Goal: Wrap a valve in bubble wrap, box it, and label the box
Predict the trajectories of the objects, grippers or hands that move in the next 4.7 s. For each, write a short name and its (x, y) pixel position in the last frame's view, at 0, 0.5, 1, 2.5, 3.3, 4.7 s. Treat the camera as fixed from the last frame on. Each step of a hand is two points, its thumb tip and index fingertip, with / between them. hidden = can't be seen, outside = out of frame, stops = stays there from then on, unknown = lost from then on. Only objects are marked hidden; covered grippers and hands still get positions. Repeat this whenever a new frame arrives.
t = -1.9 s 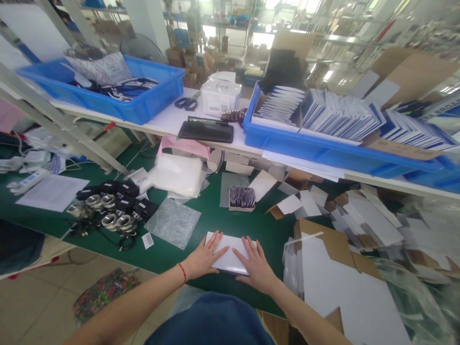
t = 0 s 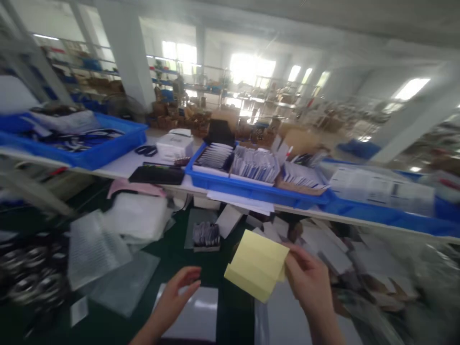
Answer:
yellow sticker backing sheet: (257, 265) (186, 306) (165, 284) (166, 322) (156, 319) (159, 324)
left hand: (197, 284)/(200, 274) (160, 290)/(156, 302) (131, 291)/(133, 299) (145, 296)/(147, 298) (146, 282)/(148, 289) (157, 283)/(151, 296)
right hand: (281, 253)/(277, 248) (199, 271)/(191, 279) (169, 291)/(145, 292) (161, 282)/(164, 294) (151, 291)/(151, 289) (165, 277)/(161, 282)

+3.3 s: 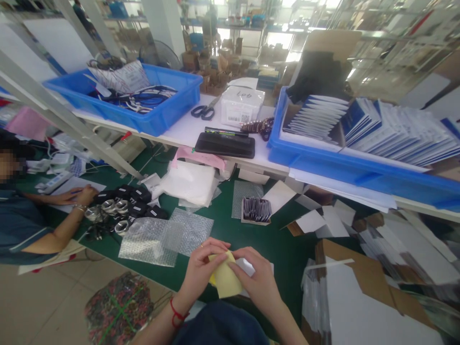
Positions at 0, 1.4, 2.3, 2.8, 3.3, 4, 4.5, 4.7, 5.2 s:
yellow sticker backing sheet: (226, 276) (227, 279) (226, 227) (224, 216) stops
clear round seal sticker: hidden hidden (271, 247) (261, 285) (257, 307) (260, 318) (251, 299) (246, 293) (245, 291)
left hand: (226, 255)/(227, 260) (232, 255)/(226, 263) (221, 224)/(219, 226) (233, 306)/(236, 286) (236, 297)/(238, 285) (236, 295)/(238, 282) (238, 295)/(237, 285) stops
right hand: (231, 262)/(230, 260) (238, 250)/(235, 254) (275, 247)/(274, 247) (269, 287)/(263, 285) (261, 301)/(259, 301) (266, 317)/(263, 318) (251, 300)/(251, 302) (247, 292)/(247, 295) (247, 291)/(245, 293)

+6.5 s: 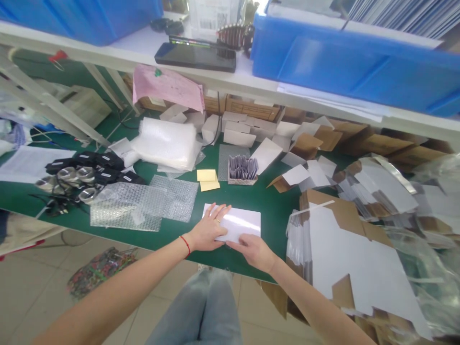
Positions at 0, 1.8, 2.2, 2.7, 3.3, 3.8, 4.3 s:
right hand: (241, 247)/(227, 243) (239, 241)/(240, 241) (237, 243)/(235, 244) stops

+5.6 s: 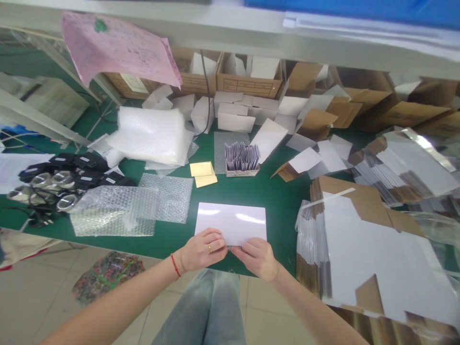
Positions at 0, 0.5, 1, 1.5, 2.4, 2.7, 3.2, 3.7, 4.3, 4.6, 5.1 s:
clear round seal sticker: (229, 247) (231, 248) (229, 247) (230, 247) (232, 247) (229, 247) (242, 236) (265, 266) (244, 255) stops
left hand: (225, 250)/(226, 252) (224, 250)/(225, 253) (224, 249)/(227, 252) (225, 250)/(226, 252) (225, 246)/(228, 244) (224, 245)/(226, 244) (221, 247)/(228, 238) (222, 243)/(242, 218) (233, 243)/(245, 218) (238, 245)/(246, 219) (236, 244)/(245, 219)
right hand: (235, 251)/(233, 252) (238, 250)/(239, 256) (239, 253)/(233, 252) (237, 252)/(234, 252) (238, 248)/(237, 250) (235, 251)/(232, 248) (243, 235)/(243, 240) (273, 270)/(267, 264) (252, 260)/(245, 251) (249, 257)/(242, 249) (247, 261)/(243, 246)

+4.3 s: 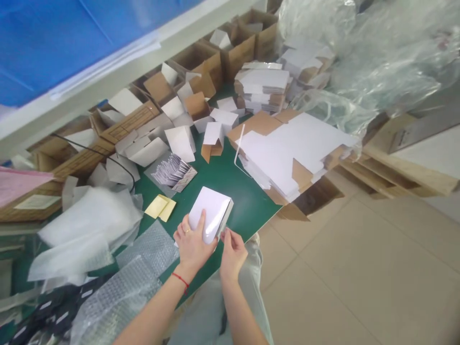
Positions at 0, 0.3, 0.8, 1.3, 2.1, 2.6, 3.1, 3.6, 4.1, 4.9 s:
left hand: (213, 234)/(203, 211) (216, 232)/(204, 211) (215, 232)/(203, 212) (211, 230)/(203, 211) (212, 231)/(203, 211) (213, 231)/(203, 211) (213, 230)/(203, 211) (212, 230)/(202, 211) (209, 229)/(203, 212) (213, 225)/(205, 207)
right hand: (227, 231)/(225, 231) (225, 232)/(221, 231) (223, 236)/(219, 229) (219, 230)/(222, 233) (220, 232)/(219, 229) (221, 228)/(220, 229) (220, 231)/(220, 233) (220, 229)/(217, 234) (215, 228)/(219, 236) (220, 216)/(219, 219)

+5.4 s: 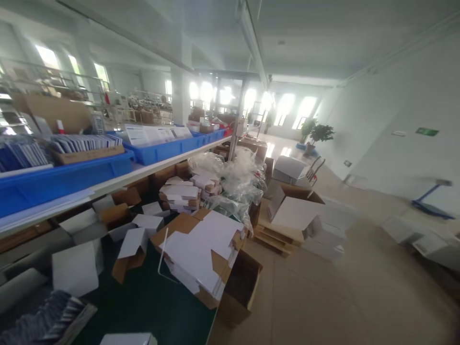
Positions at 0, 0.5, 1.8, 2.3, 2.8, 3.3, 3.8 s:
glossy white box: (129, 340) (129, 340) outside outside outside outside outside

